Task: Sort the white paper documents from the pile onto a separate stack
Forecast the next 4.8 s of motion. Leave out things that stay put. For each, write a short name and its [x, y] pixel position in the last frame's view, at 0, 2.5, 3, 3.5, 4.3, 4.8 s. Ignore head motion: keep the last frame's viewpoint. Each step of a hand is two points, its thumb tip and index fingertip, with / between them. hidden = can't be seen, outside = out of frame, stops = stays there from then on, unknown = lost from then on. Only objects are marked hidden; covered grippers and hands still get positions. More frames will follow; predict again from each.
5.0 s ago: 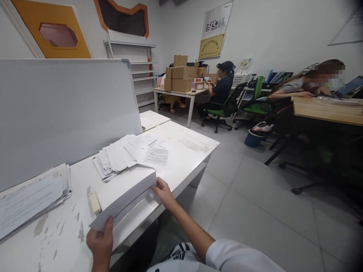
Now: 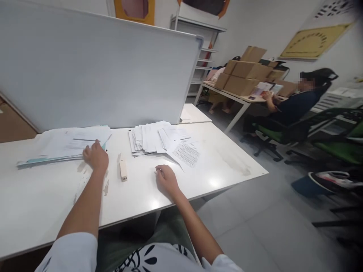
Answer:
white sheets with dense black text: [187, 154] [133, 199] [132, 198] [151, 196] [139, 202] [138, 207]
right hand: [159, 171]/[155, 169] [154, 218]/[148, 207] [148, 227]/[145, 207] [175, 185]/[173, 172] [170, 191]/[170, 174] [170, 185]/[163, 185]

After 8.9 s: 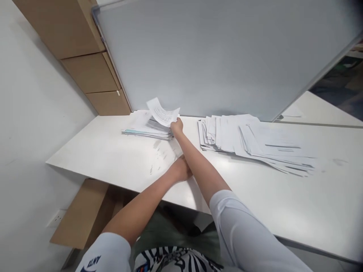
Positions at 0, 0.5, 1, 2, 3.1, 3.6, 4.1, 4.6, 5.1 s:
white form with bold title and stripe: [280, 146] [280, 146] [288, 139] [328, 153] [232, 171] [235, 180] [248, 164] [233, 164] [236, 164]
left hand: [196, 171]/[200, 163] [199, 163]/[199, 149] [197, 160]/[198, 149] [196, 158]/[196, 146] [222, 176]/[210, 159] [214, 170]/[202, 156] [218, 158]/[198, 132] [214, 169]/[206, 153] [214, 168]/[210, 160]

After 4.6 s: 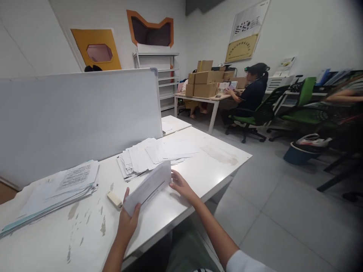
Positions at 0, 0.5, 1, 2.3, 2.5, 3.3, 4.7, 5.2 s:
white form with bold title and stripe: [147, 188] [148, 188] [151, 199] [136, 217] [135, 213] [136, 216] [28, 166] [75, 187]
left hand: [140, 202]/[131, 191] [139, 201]/[138, 195] [139, 207]/[136, 199] [131, 241]/[126, 222] [129, 240]/[127, 223] [123, 229]/[123, 217] [122, 206]/[118, 196] [119, 212]/[124, 201]
right hand: [170, 183]/[169, 170] [171, 185]/[168, 178] [170, 187]/[166, 184] [159, 196]/[153, 184] [159, 197]/[154, 184] [156, 200]/[153, 188] [94, 171]/[97, 149] [94, 187]/[98, 177]

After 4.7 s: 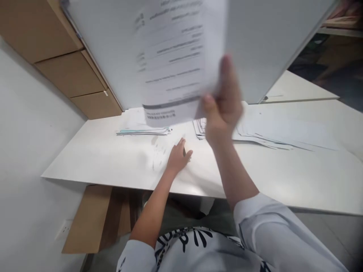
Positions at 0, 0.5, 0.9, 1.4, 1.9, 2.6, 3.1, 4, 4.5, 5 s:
white form with bold title and stripe: [179, 60] [155, 117] [150, 115] stops
blank-backed white sheets with table page: hidden hidden hidden [307, 139] [330, 145] [346, 149] outside [213, 163] [219, 165] [243, 159]
white printed sheet with thin dark stripe: hidden hidden hidden [307, 135] outside stops
left hand: [191, 150]/[186, 140] [185, 152]/[189, 146] [188, 148]/[187, 137] [186, 145]/[185, 136] [189, 145]/[183, 134] [196, 151]/[181, 132] [194, 150]/[182, 132] [198, 160]/[201, 153] [198, 160]/[201, 156] [212, 157]/[201, 150]
right hand: [195, 106]/[205, 78] [164, 123]/[167, 116] [179, 111]/[183, 104] [289, 143]/[311, 141] [324, 154]/[332, 147] [311, 149]/[329, 149] outside/[361, 153] [282, 169]/[263, 163] [251, 175]/[250, 173] [281, 175]/[272, 183]

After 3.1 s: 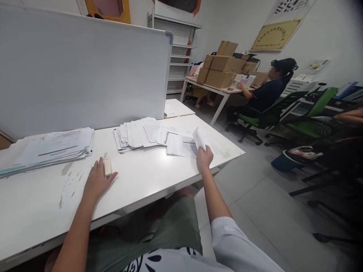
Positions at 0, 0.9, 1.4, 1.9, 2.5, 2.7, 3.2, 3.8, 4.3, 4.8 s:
blank-backed white sheets with table page: [200, 141] [131, 179] [138, 178] [152, 167] [149, 171] [149, 169] [138, 196] [123, 199] [121, 197] [121, 184]
left hand: [116, 172]/[101, 158] [121, 180]/[125, 172] [121, 180]/[127, 176] [128, 174]/[125, 170] [129, 173]/[129, 169] [130, 175]/[127, 170] [107, 195]/[108, 185] [89, 209]/[82, 202] [88, 205]/[90, 198] [103, 177]/[106, 168]
right hand: [201, 148]/[201, 145] [168, 166]/[160, 166] [157, 178]/[158, 176] [172, 170]/[172, 178] [169, 168]/[171, 164] [169, 169]/[170, 163] [159, 178]/[160, 178] [149, 187]/[147, 181] [147, 188]/[146, 186] [142, 186]/[140, 180]

